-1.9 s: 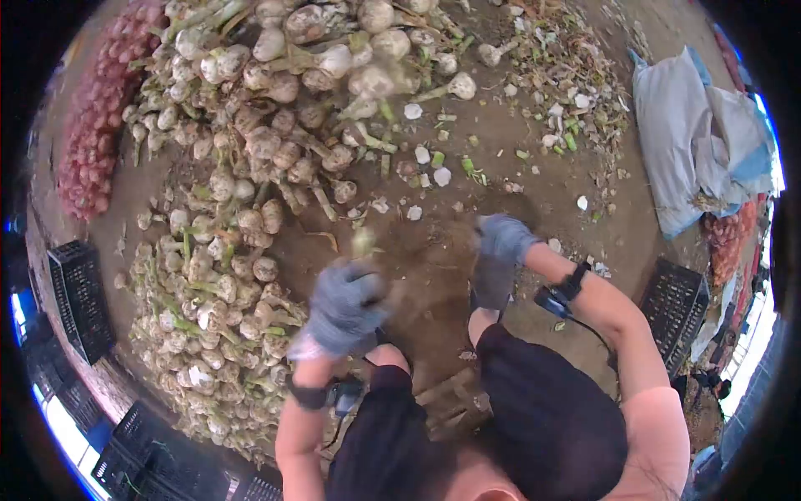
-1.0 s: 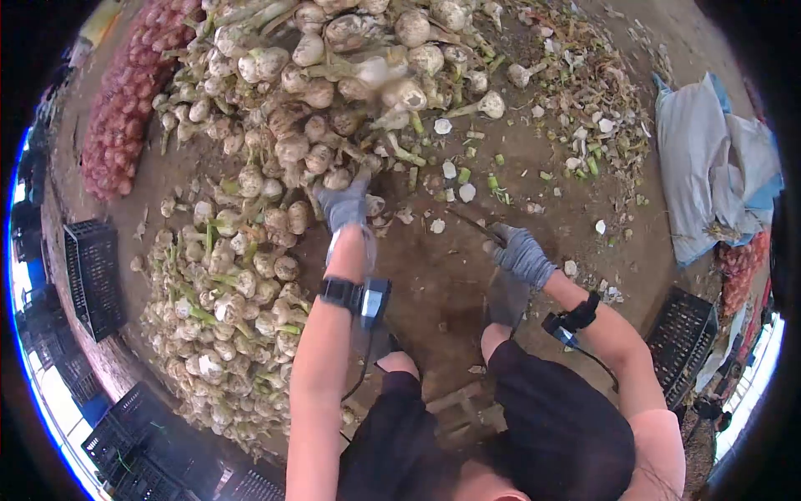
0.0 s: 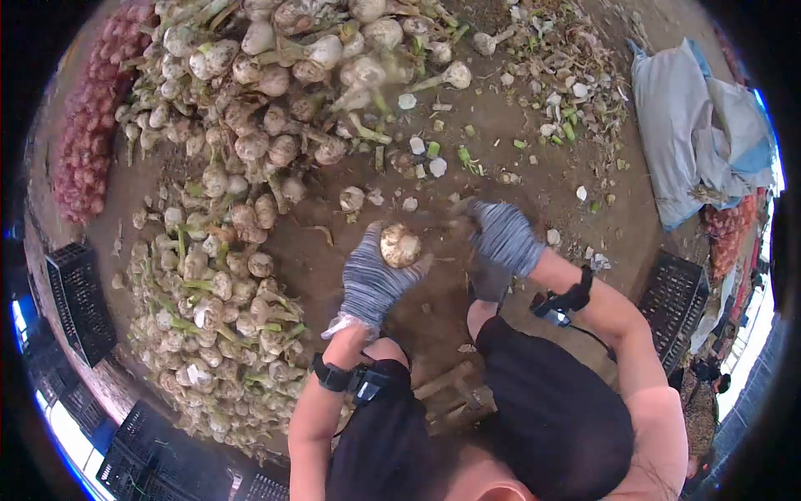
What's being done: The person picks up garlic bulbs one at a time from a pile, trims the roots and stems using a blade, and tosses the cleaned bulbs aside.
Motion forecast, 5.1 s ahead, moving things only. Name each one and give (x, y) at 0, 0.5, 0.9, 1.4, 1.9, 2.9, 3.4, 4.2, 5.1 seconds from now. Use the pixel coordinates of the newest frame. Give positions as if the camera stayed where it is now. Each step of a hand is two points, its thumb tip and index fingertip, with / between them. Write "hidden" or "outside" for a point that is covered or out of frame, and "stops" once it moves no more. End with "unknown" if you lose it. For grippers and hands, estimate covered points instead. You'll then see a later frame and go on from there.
knife with wooden handle: (461, 215) (479, 210) (444, 220) (465, 204) (457, 212) (433, 226) (473, 218) (443, 226) (464, 197)
garlic bulb: (399, 245) (401, 254) (409, 258) (190, 378) hidden hidden hidden hidden hidden
small garlic bulb: (352, 198) (352, 198) (352, 198) (352, 198) (344, 195) (410, 259) hidden hidden hidden
garlic bulb: (329, 150) (329, 150) (329, 150) (329, 150) (329, 150) (329, 150) (329, 150) (345, 236) (385, 259)
left hand: (428, 261)/(393, 228) (430, 262)/(396, 234) (438, 271)/(417, 261) (210, 370)/(190, 370) (340, 207)/(341, 187) (432, 273)/(423, 262) (205, 395)/(184, 394) (343, 260)/(320, 224) (403, 267)/(382, 239)
right hand: (475, 229)/(466, 208) (491, 226)/(489, 213) (445, 229)/(446, 217) (479, 221)/(483, 212) (466, 225)/(468, 215) (437, 235)/(434, 221) (476, 232)/(483, 224) (438, 237)/(440, 220) (476, 211)/(473, 198)

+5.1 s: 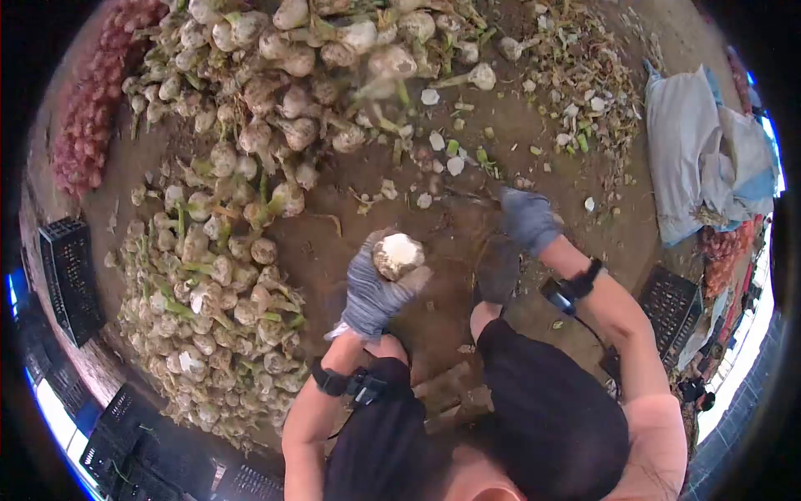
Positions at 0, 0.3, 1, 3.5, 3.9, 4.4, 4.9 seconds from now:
knife with wooden handle: (481, 198) (432, 214) (461, 183) (409, 43) (363, 187) (366, 240) (454, 178)
garlic bulb: (399, 254) (398, 249) (151, 382) hidden hidden hidden hidden
garlic bulb: hidden hidden hidden hidden (346, 218) (345, 235) (331, 241)
left hand: (421, 263)/(400, 233) (429, 265)/(414, 257) (182, 384)/(165, 373) (232, 318)/(186, 286) (359, 219)/(345, 201) (347, 228)/(345, 219) (362, 252)/(331, 225)
right hand: (492, 213)/(489, 199) (444, 224)/(443, 209) (464, 206)/(473, 193) (381, 74)/(400, 67) (364, 210)/(361, 175) (395, 220)/(395, 213) (465, 190)/(464, 176)

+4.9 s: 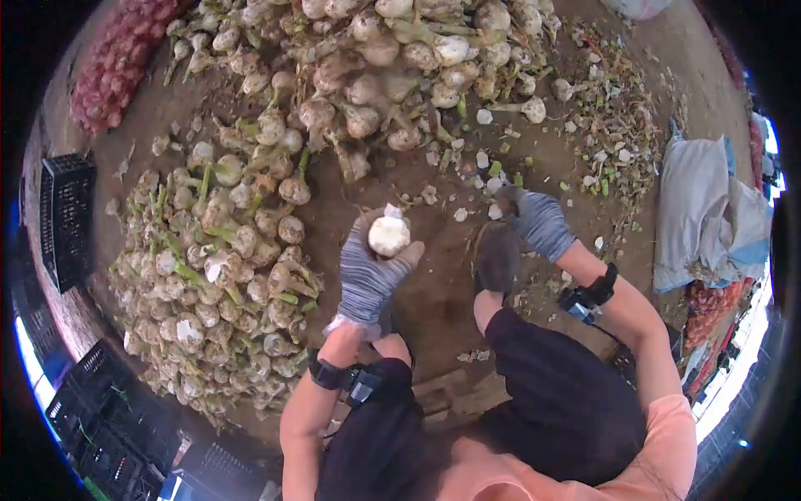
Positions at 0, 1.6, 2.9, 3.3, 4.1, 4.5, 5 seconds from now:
knife with wooden handle: (498, 198) (410, 215) (449, 206) (463, 189) (424, 213) (408, 237) (450, 200)
garlic bulb: (363, 121) (386, 209) (403, 261) (154, 336) hidden hidden hidden
garlic bulb: hidden (369, 136) (369, 136) (369, 136) (405, 204) (399, 222) (401, 251)
left hand: (419, 251)/(390, 218) (408, 225)/(386, 192) (429, 274)/(411, 270) (185, 318)/(159, 310) (418, 229)/(394, 186) (420, 257)/(391, 214) (429, 262)/(418, 237)
right hand: (506, 211)/(507, 198) (431, 208)/(427, 186) (450, 218)/(456, 206) (465, 205)/(476, 195) (449, 213)/(452, 193) (446, 221)/(442, 207) (453, 212)/(460, 206)

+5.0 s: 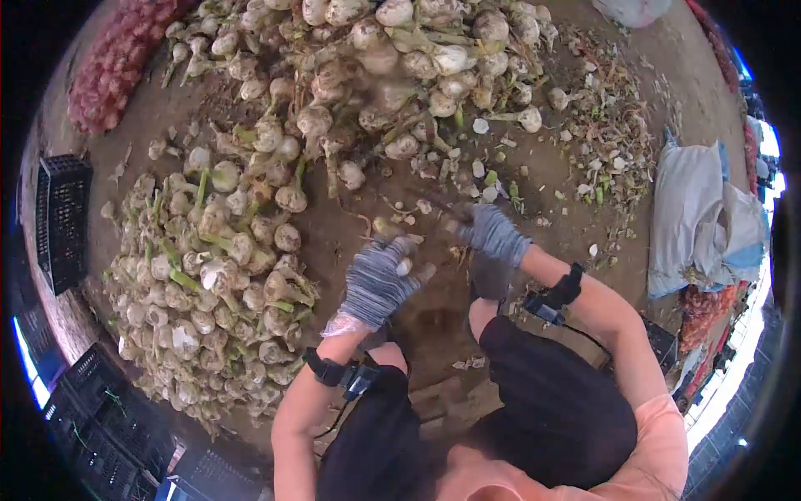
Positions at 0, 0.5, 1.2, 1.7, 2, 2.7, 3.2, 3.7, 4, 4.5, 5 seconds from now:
knife with wooden handle: (447, 209) (458, 207) (463, 196) (406, 235) (482, 185) (457, 202) (332, 151) (397, 235) (396, 229) (391, 262) (455, 222)
garlic bulb: (398, 261) (188, 308) hidden hidden hidden hidden hidden hidden hidden hidden hidden
garlic bulb: (314, 120) (314, 120) (320, 134) (395, 224) (395, 254) (254, 254) hidden hidden hidden hidden hidden
large garlic bulb: hidden hidden hidden hidden hidden hidden hidden (364, 207) (367, 220) (382, 251) (396, 251)
left hand: (426, 271)/(415, 246) (213, 307)/(192, 300) (346, 141)/(311, 116) (413, 237)/(401, 211) (430, 271)/(410, 231) (297, 289)/(282, 291) (255, 266)/(241, 250) (340, 224)/(361, 220) (381, 246)/(371, 210) (407, 270)/(394, 242) (420, 278)/(393, 228)
right hand: (450, 222)/(456, 215) (468, 221)/(478, 213) (459, 208)/(473, 198) (440, 219)/(439, 212) (490, 204)/(495, 195) (469, 223)/(482, 217) (323, 191)/(329, 180) (404, 263)/(400, 228) (429, 229)/(424, 208) (426, 244)/(426, 234) (457, 229)/(462, 218)

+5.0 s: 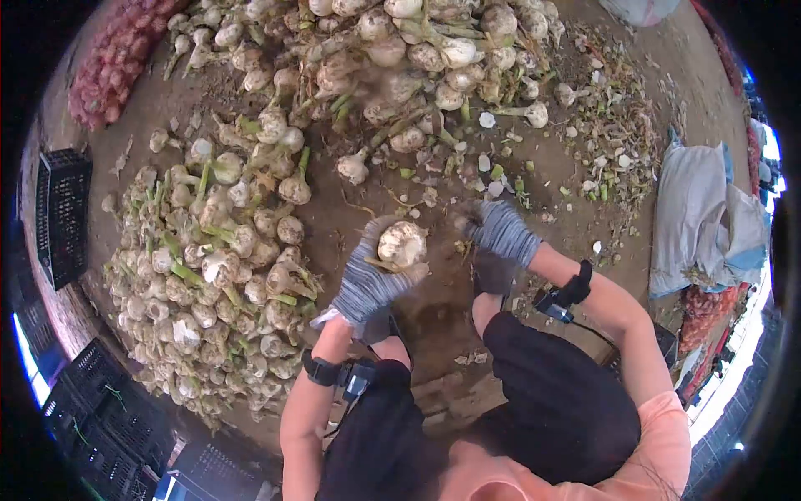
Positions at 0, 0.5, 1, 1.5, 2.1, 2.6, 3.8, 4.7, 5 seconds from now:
knife with wooden handle: (461, 215) (450, 217) (429, 213) (334, 172) (396, 223) (389, 263) (414, 127) (392, 249) (476, 187)
large garlic bulb: (402, 244) (404, 247) (411, 266) hidden hidden hidden hidden hidden hidden
garlic bulb: (353, 168) (353, 168) (353, 168) (350, 167) (358, 238) (376, 249) (141, 320) hidden hidden
garlic bulb: (407, 139) (407, 139) (407, 139) (407, 139) (407, 139) (407, 139) (403, 131) (380, 232) (377, 260)
left hand: (426, 272)/(399, 221) (424, 257)/(397, 223) (427, 277)/(416, 269) (168, 361)/(131, 354) (391, 253)/(359, 216) (406, 271)/(384, 238) (171, 338)/(136, 333) (410, 260)/(388, 228) (406, 276)/(384, 239)
right hand: (463, 223)/(468, 212) (473, 225)/(471, 214) (437, 226)/(445, 213) (350, 188)/(358, 166) (400, 230)/(404, 202) (421, 250)/(412, 231) (407, 156)/(404, 126) (426, 238)/(419, 218) (474, 208)/(473, 195)

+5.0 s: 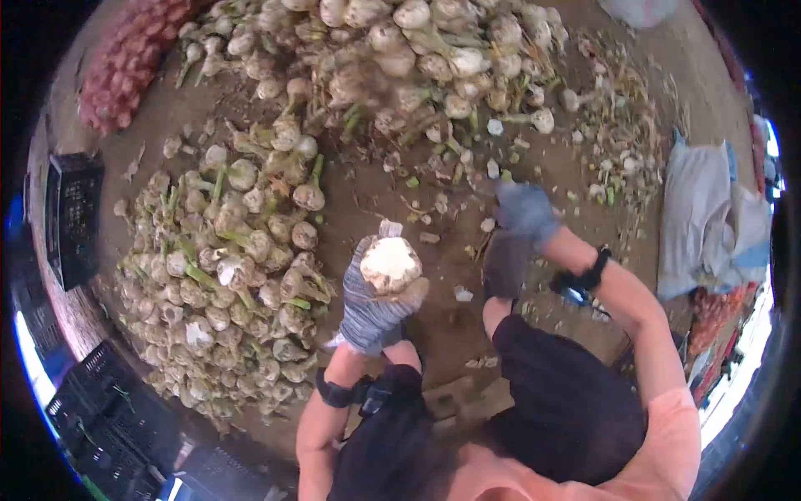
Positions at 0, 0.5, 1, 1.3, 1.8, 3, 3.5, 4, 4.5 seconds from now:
knife with wooden handle: (486, 193) (454, 216) (460, 139) (436, 212) (410, 245) (484, 66) (431, 163) (421, 247) (444, 215)
garlic bulb: (390, 263) (403, 280) hidden hidden hidden hidden hidden hidden hidden
garlic bulb: hidden hidden (437, 140) (403, 210) (401, 227) (160, 313) hidden hidden hidden
garlic bulb: hidden hidden hidden hidden hidden (475, 77) (421, 211) (410, 230) (419, 259)
left hand: (420, 278)/(398, 243) (417, 293)/(412, 277) (275, 323)/(245, 294) (423, 223)/(411, 207) (418, 240)/(404, 221) (186, 331)/(155, 320) (431, 225)/(418, 179) (434, 253)/(417, 224) (447, 271)/(433, 256)
right hand: (484, 213)/(482, 200) (452, 225)/(457, 217) (451, 163)/(466, 152) (434, 229)/(428, 206) (440, 235)/(429, 214) (474, 88)/(481, 56) (439, 206)/(436, 179) (457, 226)/(453, 212) (451, 223)/(458, 213)

